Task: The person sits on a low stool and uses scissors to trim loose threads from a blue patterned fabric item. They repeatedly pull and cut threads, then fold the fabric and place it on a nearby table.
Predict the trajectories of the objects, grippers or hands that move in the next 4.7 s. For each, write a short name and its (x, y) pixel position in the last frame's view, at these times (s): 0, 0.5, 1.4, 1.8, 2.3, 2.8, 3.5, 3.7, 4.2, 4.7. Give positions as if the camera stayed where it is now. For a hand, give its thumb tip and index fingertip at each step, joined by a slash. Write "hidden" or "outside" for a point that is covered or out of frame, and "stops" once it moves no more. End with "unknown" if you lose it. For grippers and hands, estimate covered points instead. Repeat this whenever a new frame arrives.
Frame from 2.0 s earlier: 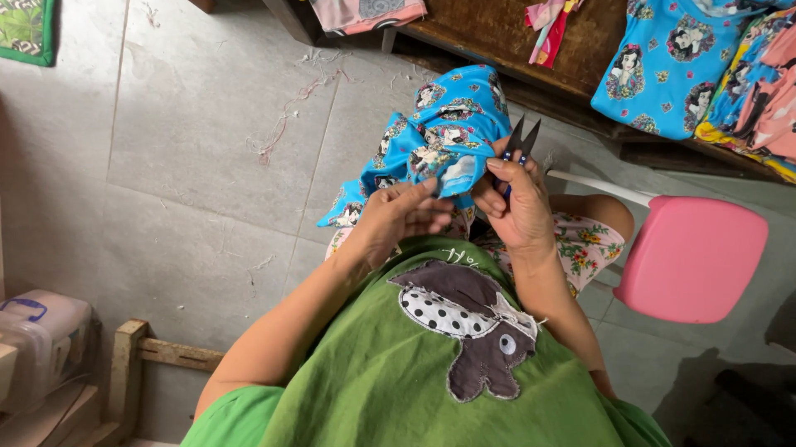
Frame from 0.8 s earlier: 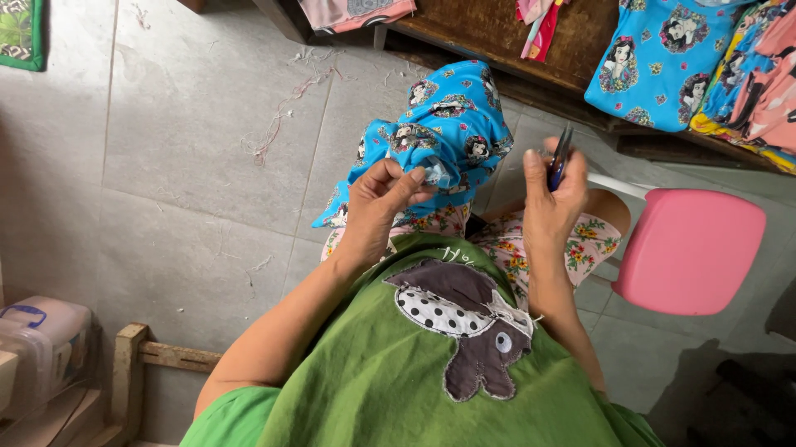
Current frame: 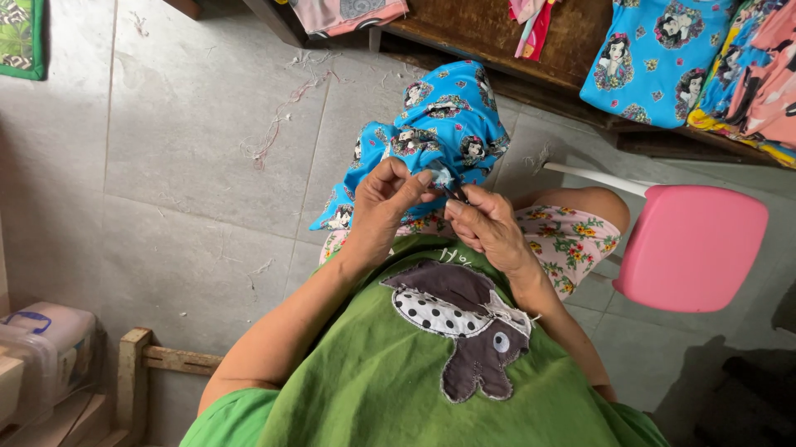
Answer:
blue princess-print garment: (430, 139) (427, 138) (430, 139) (431, 140) (428, 138) (430, 120) (434, 142) stops
black thread snips: (456, 191) (483, 188) (463, 189) (461, 190) (488, 195) (512, 188) (496, 206) (503, 198) (545, 200) (503, 205)
left hand: (429, 174)/(416, 185) (426, 171)/(417, 184) (424, 171)/(416, 183) (431, 174)/(420, 184) (416, 163)/(414, 171) (448, 165)/(474, 142) (442, 183)/(450, 193) (445, 186)/(453, 195) (441, 181)/(454, 176) (454, 194)/(464, 184)
right hand: (453, 201)/(453, 217) (464, 189)/(462, 201) (456, 203)/(463, 200) (454, 203)/(459, 196) (457, 188)/(460, 188) (485, 198)/(481, 190) (451, 205)/(462, 184) (461, 186)/(466, 182) (501, 175)/(520, 168) (472, 189)/(476, 188)

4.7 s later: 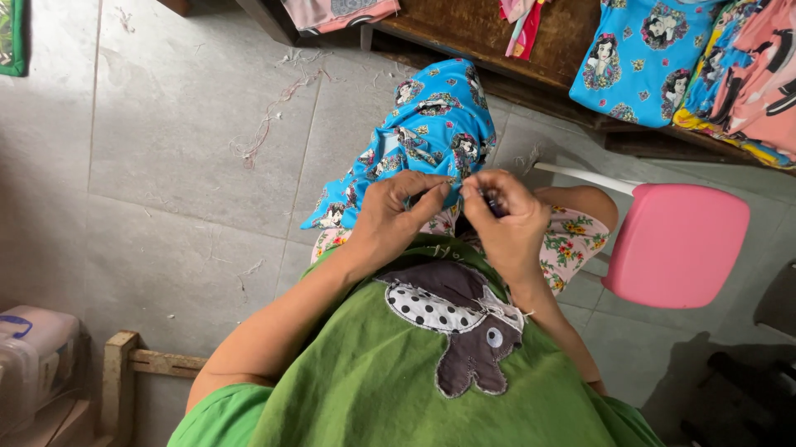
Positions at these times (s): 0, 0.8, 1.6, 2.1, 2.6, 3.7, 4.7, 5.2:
blue princess-print garment: (425, 137) (427, 135) (425, 136) (426, 150) (434, 149) (417, 141) (430, 141) (414, 149)
black thread snips: (493, 201) (475, 195) (507, 217) (565, 162) (581, 173) (463, 163) (536, 150) (617, 101)
left hand: (445, 190)/(455, 179) (443, 183)/(454, 178) (441, 184)/(455, 180) (356, 113)/(362, 101) (371, 162)/(369, 147) (398, 129)/(406, 116) (381, 151)/(386, 140) (238, 154)/(294, 147)
right hand: (463, 185)/(467, 184) (456, 201)/(466, 187) (501, 183)/(487, 189) (532, 163)/(535, 157) (561, 160)/(566, 166) (448, 181)/(451, 176) (512, 156)/(511, 154) (583, 100)/(585, 96)

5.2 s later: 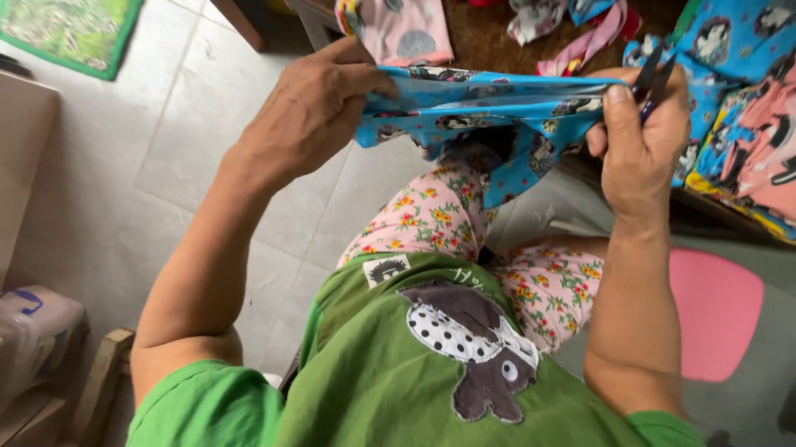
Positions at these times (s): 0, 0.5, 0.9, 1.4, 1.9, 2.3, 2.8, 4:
blue princess-print garment: (485, 112) (363, 225) (310, 309) (332, 300) (262, 184) (303, 324) (428, 338) (395, 276)
black thread snips: (647, 89) (561, 112) (483, 225) (444, 290) (415, 242) (515, 287) (563, 310) (494, 343)
left hand: (352, 95)/(392, 100) (326, 218)/(331, 207) (321, 299)/(325, 283) (289, 264)/(261, 247) (222, 195)/(204, 209) (255, 295)/(242, 271) (443, 334)/(451, 327) (436, 329)/(446, 333)
right hand: (620, 86)/(621, 88) (512, 104)/(508, 104) (419, 237)/(433, 224) (386, 296)/(394, 293) (393, 255)/(383, 249) (464, 290)/(459, 283) (512, 310)/(512, 310) (455, 330)/(460, 334)

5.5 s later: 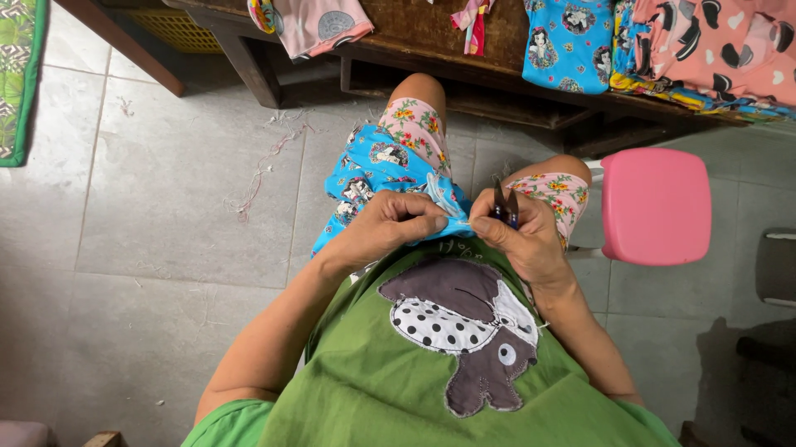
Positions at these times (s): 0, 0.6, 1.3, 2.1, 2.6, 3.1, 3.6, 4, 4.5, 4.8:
blue princess-print garment: (383, 180) (382, 177) (398, 176) (405, 178) (399, 181) (396, 180) (396, 182) (393, 183) stops
black thread snips: (504, 209) (494, 208) (486, 225) (511, 216) (486, 234) (497, 232) (508, 231) (483, 227) (498, 223) (489, 227)
left hand: (445, 226)/(456, 226) (441, 221)/(448, 213) (449, 227)/(458, 210) (457, 225)/(467, 211) (452, 230)/(465, 220) (443, 227)/(461, 221) (443, 233)/(456, 234) (444, 232)/(454, 230) (450, 209)/(454, 205) (457, 213)/(465, 206)
right hand: (468, 218)/(473, 222) (488, 215)/(475, 197) (473, 229)/(471, 220) (498, 224)/(492, 227) (465, 236)/(468, 233) (481, 231)/(475, 242) (473, 236)/(480, 219) (451, 234)/(462, 219) (471, 223)/(480, 211) (468, 228)/(484, 219)

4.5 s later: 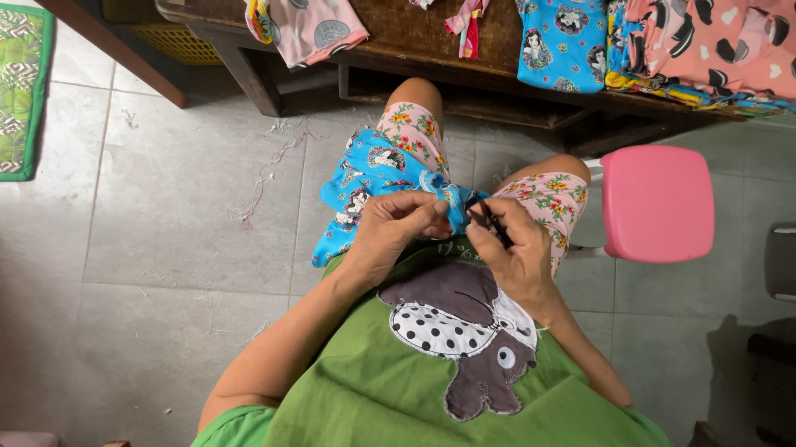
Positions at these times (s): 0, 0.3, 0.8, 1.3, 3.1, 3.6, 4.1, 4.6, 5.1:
blue princess-print garment: (382, 180) (383, 185) (386, 185) (388, 185) (572, 139) outside (540, 139) (508, 175) (522, 176)
black thread snips: (491, 222) (483, 226) (491, 225) (487, 224) outside (700, 197) (623, 242) (577, 269) (599, 266)
left hand: (444, 209)/(448, 205) (451, 213)/(459, 206) (454, 219)/(460, 210) (462, 219)/(468, 210) (456, 136)/(460, 82) (626, 100)/(617, 35) (439, 64)/(416, 89) (375, 176)/(378, 181) (393, 163)/(388, 153)
right hand: (465, 222)/(473, 210) (462, 228)/(478, 218) (473, 225)/(488, 220) (474, 225)/(489, 221) (788, 84)/(794, 120) unknown

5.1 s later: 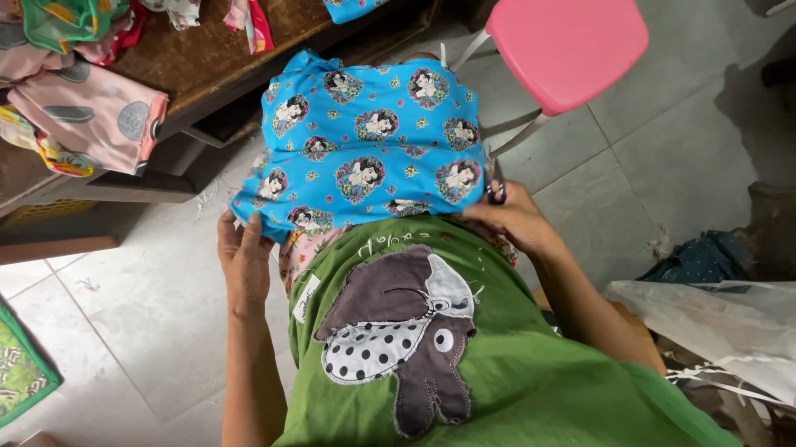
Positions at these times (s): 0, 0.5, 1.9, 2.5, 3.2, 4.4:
blue princess-print garment: (371, 147) (362, 78) (358, 63) (385, 62) (380, 122) (367, 120)
black thread snips: (495, 186) outside (578, 8) (571, 60) (517, 137) (498, 147)
left hand: (253, 217)/(243, 211) (94, 78)/(98, 62) outside (154, 138)/(146, 114) (479, 174)/(491, 141) (456, 154)/(456, 146)
right hand: (456, 212)/(476, 211) outside (528, 28)/(556, 39) (535, 94)/(551, 81) (485, 146)/(495, 140) (472, 152)/(473, 151)

